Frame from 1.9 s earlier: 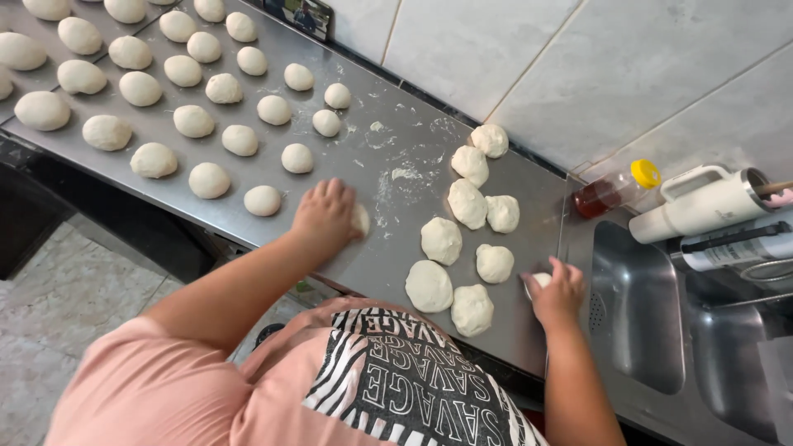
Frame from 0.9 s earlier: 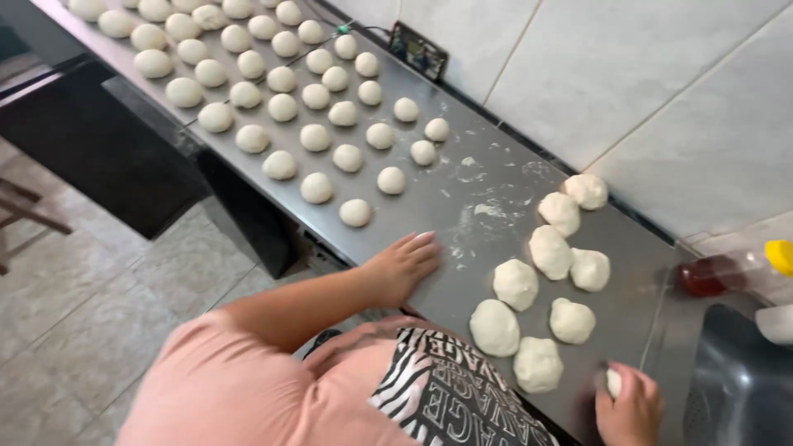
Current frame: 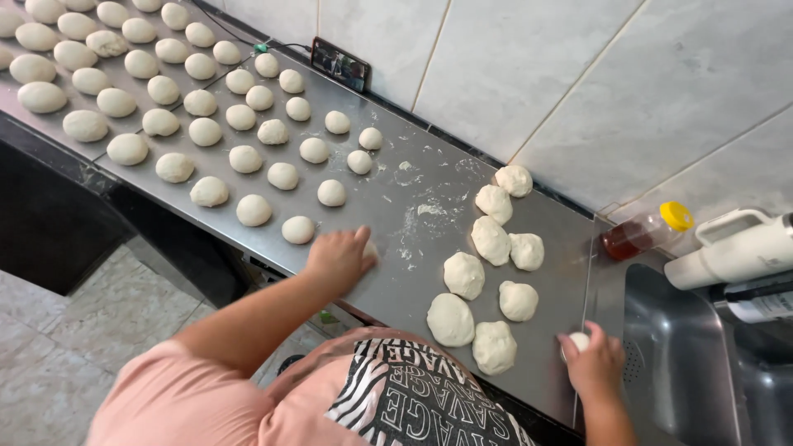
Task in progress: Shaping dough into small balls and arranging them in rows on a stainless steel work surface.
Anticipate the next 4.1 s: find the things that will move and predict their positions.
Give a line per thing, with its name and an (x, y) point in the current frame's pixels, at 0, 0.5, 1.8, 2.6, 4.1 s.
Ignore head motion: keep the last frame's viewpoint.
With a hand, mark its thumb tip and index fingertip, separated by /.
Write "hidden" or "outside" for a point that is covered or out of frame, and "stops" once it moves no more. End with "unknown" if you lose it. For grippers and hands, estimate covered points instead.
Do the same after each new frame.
small white dough ball: (367, 251) (370, 250) (361, 275) (376, 251) hidden
small white dough ball: (576, 344) (575, 351) (569, 364) (577, 334) (566, 305)
left hand: (375, 256)/(359, 245) (392, 262)/(369, 244) (372, 290)/(356, 273) (390, 262)/(389, 238) (404, 235)/(399, 205)
right hand: (560, 338)/(587, 325) (559, 353)/(579, 341) (552, 370)/(574, 352) (564, 340)/(592, 320) (549, 295)/(560, 292)

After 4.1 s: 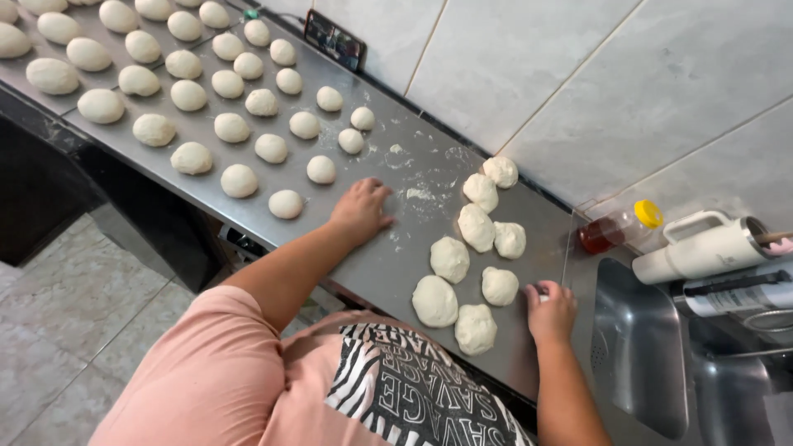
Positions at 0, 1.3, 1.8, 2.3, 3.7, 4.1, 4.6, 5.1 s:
small white dough ball: hidden hidden (367, 236) (344, 261) (347, 252) (353, 246) (361, 238) (353, 253)
small white dough ball: (544, 297) hidden (556, 318) (549, 353) (544, 348) (546, 301) (545, 332) (530, 348)
left hand: (394, 220)/(390, 191) (403, 253)/(408, 214) (385, 250)/(376, 219) (354, 278)/(347, 253) (351, 274)/(346, 244) (396, 233)/(398, 207) (372, 255)/(370, 226) (345, 260)/(363, 250)
right hand: (529, 287)/(538, 285) (524, 287)/(532, 278) (540, 308)/(563, 299) (535, 358)/(554, 344) (530, 355)/(550, 338) (532, 292)/(545, 285) (527, 327)/(557, 320) (516, 352)/(537, 339)

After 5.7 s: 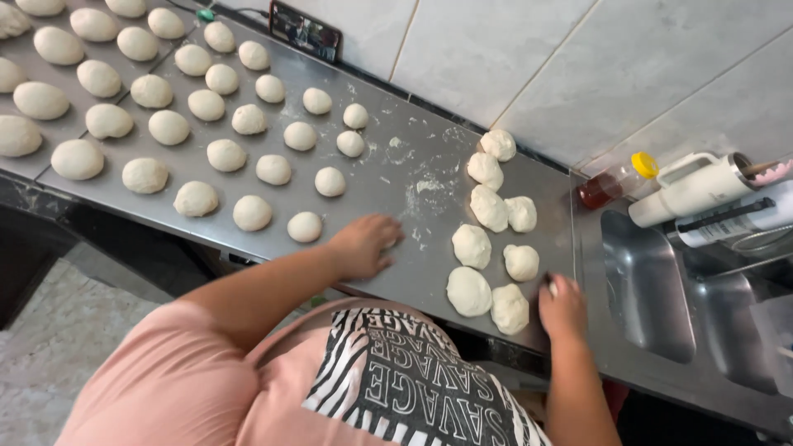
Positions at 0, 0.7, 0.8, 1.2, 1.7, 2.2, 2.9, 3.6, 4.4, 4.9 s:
small white dough ball: (382, 258) (380, 258) (380, 258) (379, 251) (378, 243) (366, 266) (367, 267) (373, 265) (366, 257) (363, 251)
small white dough ball: (553, 289) (552, 293) (556, 311) (564, 305) (574, 298) (563, 315) (559, 314) (561, 320) (377, 200) (378, 197)
left hand: (395, 263)/(400, 239) (400, 265)/(409, 242) (379, 270)/(395, 253) (416, 245)/(412, 218) (391, 258)/(388, 229) (361, 279)/(375, 261) (358, 282)/(376, 259) (369, 280)/(381, 255) (374, 269)/(374, 243) (377, 271)/(373, 244)
right hand: (541, 284)/(551, 275) (536, 292)/(548, 280) (541, 316)/(556, 300) (543, 264)/(557, 261) (560, 293)/(590, 289) (549, 324)/(570, 304) (544, 321)/(566, 307) (548, 329)/(559, 312) (365, 210)/(372, 187) (498, 269)/(506, 263)

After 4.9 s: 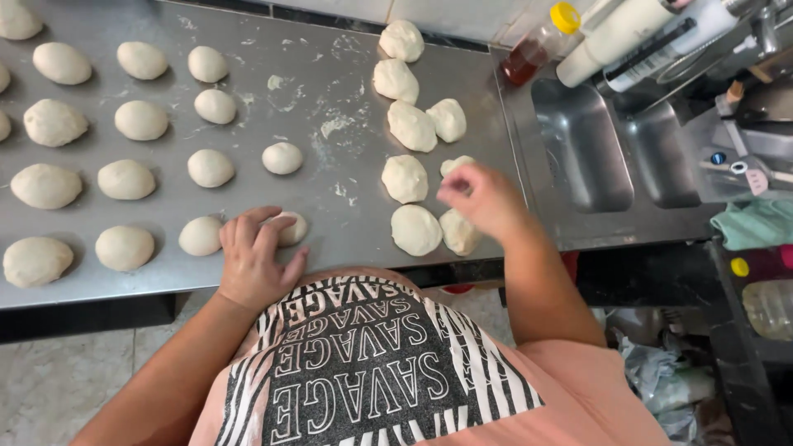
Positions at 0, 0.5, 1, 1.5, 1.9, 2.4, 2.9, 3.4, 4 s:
lumpy white dough piece: (404, 178) (408, 178) (409, 138) (398, 191) (399, 181) (397, 199) (394, 217) (392, 217) (394, 207)
flat white dough piece: (415, 229) (407, 260) (551, 191) (523, 193) (522, 185) (521, 188) (510, 202) (502, 195) (516, 189)
left hand: (309, 248)/(292, 221) (409, 179)/(387, 148) (412, 154)/(403, 130) (418, 180)/(394, 157) (407, 196)/(391, 174) (388, 181)/(388, 181) (403, 234)/(396, 203) (392, 227)/(390, 210) (405, 221)/(392, 190)
right hand: (439, 195)/(445, 184) (397, 280)/(408, 241) (536, 197)/(557, 189) (511, 184)/(534, 174) (509, 194)/(528, 190) (508, 193)/(526, 192) (529, 201)/(520, 188) (503, 184)/(501, 182) (529, 177)/(521, 168)

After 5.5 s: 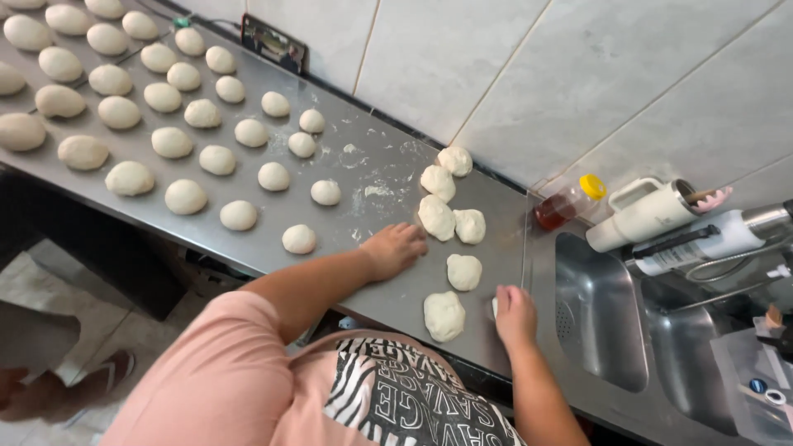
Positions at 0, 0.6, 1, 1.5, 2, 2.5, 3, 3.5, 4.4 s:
flat white dough piece: (498, 306) (509, 285) (509, 344) (501, 333) (509, 319) (517, 304) (505, 347) (498, 328) (512, 336)
left hand: (417, 260)/(422, 252) (410, 252)/(405, 228) (368, 298)/(370, 285) (391, 302)/(393, 282) (421, 267)/(416, 244) (413, 275)/(410, 237) (357, 305)/(372, 289) (390, 298)/(403, 276) (379, 299)/(375, 277)
right hand: (498, 289)/(502, 293) (494, 281)/(507, 274) (497, 354)/(515, 341) (492, 345)/(499, 324) (485, 285)/(499, 279) (498, 299)/(524, 283) (490, 357)/(503, 335) (486, 335)/(493, 320) (501, 343)/(521, 326)

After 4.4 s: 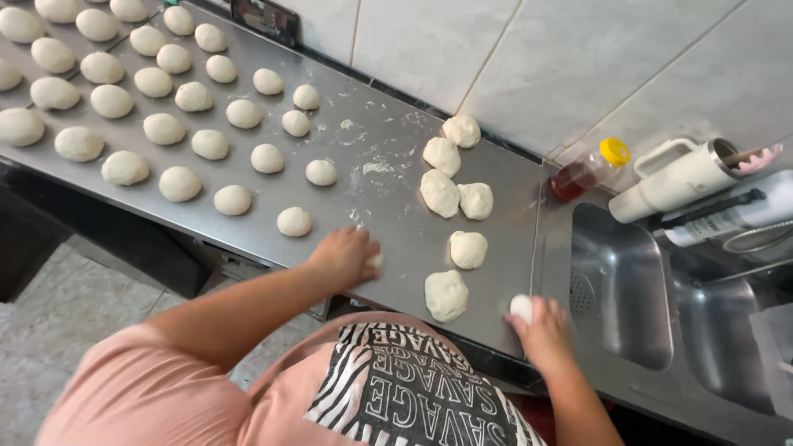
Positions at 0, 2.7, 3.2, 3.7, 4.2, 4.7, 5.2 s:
flat white dough piece: (522, 308) hidden hidden (519, 292) (527, 278) (524, 301) (508, 305)

